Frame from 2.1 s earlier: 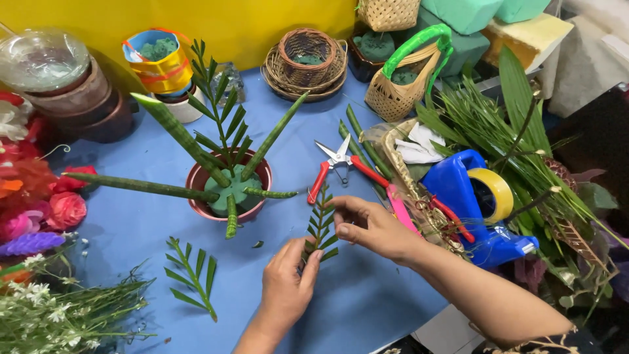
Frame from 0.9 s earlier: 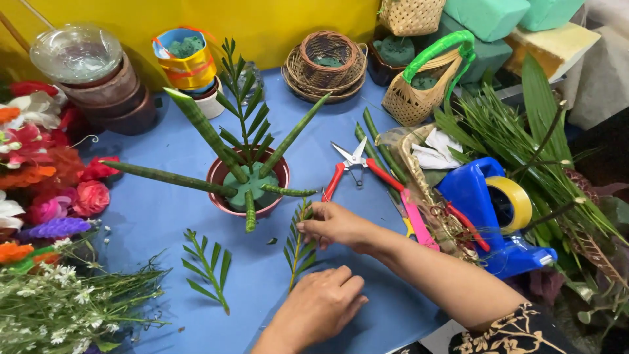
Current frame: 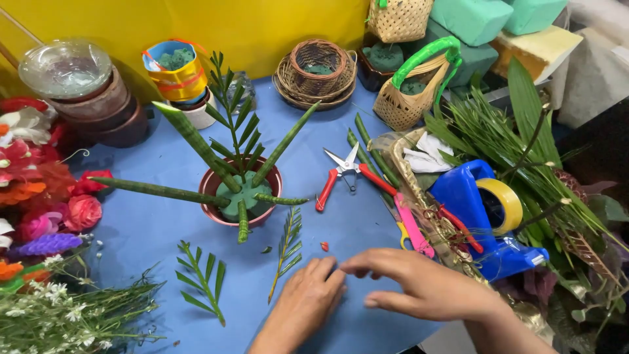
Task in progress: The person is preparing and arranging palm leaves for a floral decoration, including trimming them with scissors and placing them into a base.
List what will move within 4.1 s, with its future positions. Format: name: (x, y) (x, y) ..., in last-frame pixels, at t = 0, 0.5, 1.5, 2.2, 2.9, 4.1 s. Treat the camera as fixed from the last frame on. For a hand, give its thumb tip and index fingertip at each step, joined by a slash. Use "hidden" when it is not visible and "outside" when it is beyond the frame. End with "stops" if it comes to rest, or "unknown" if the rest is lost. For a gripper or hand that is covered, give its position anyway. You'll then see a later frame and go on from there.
bunch of green palm leaves and foliage: (513, 148) (513, 148) (544, 139) (519, 144) (510, 138) (555, 132)
left hand: (342, 288)/(337, 280) (326, 278)/(324, 256) stops
right hand: (366, 302)/(343, 268) (571, 161)/(575, 142) (573, 153)/(593, 131) (549, 189)/(562, 141) (520, 213)/(540, 153) (575, 174)/(595, 136)

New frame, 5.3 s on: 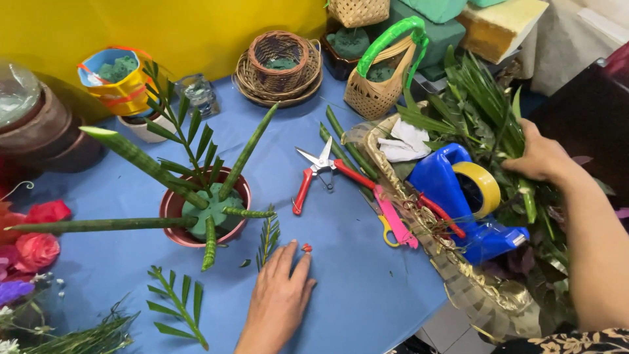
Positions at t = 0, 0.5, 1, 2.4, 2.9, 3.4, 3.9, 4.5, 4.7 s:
bunch of green palm leaves and foliage: (493, 118) (552, 108) (560, 104) (494, 128) (489, 126) (489, 126) (489, 126) (493, 136) (489, 138)
right hand: (503, 165)/(522, 118) (544, 152)/(555, 119) (547, 143)/(555, 131) (522, 155)/(541, 119) (560, 120)/(559, 107) (527, 167)/(529, 154) (537, 165)/(531, 148) (532, 167)/(527, 143) (523, 176)/(509, 150)

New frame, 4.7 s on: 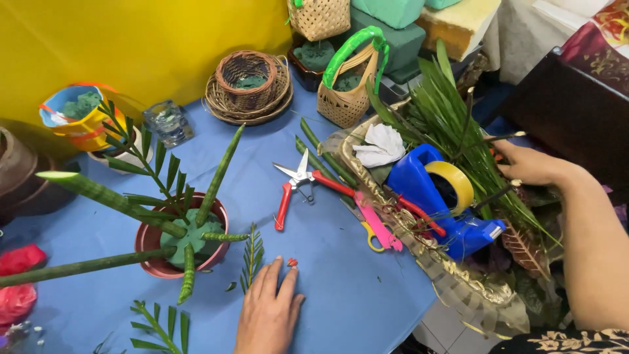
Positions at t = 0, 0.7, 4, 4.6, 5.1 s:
bunch of green palm leaves and foliage: (462, 133) (462, 127) hidden hidden (448, 122)
right hand: (498, 167)/(482, 143) (501, 145)/(486, 139) unknown

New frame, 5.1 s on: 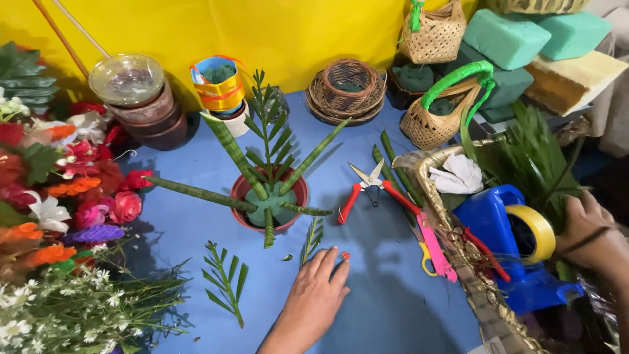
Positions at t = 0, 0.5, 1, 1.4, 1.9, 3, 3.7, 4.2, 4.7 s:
bunch of green palm leaves and foliage: (536, 172) (583, 167) (553, 155) (596, 155) (621, 157) (524, 161) (570, 161) (622, 157) (611, 155)
right hand: (540, 239)/(568, 204) (571, 224)/(586, 202) (557, 253)/(555, 193) (572, 226)/(590, 189) (589, 226)/(585, 201) (543, 249)/(560, 185) (562, 231)/(577, 199) (590, 223)/(593, 204) (586, 224)/(582, 210)

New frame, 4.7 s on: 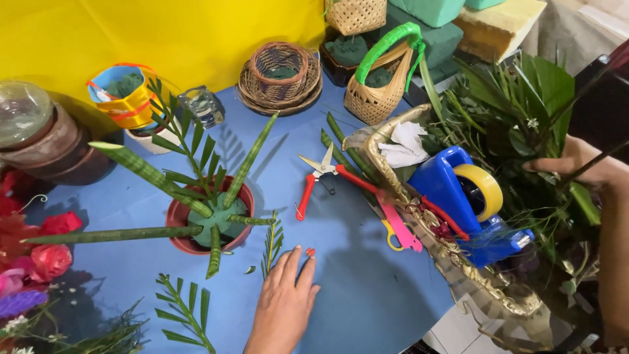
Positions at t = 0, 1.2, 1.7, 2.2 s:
bunch of green palm leaves and foliage: (521, 118) (415, 154) stops

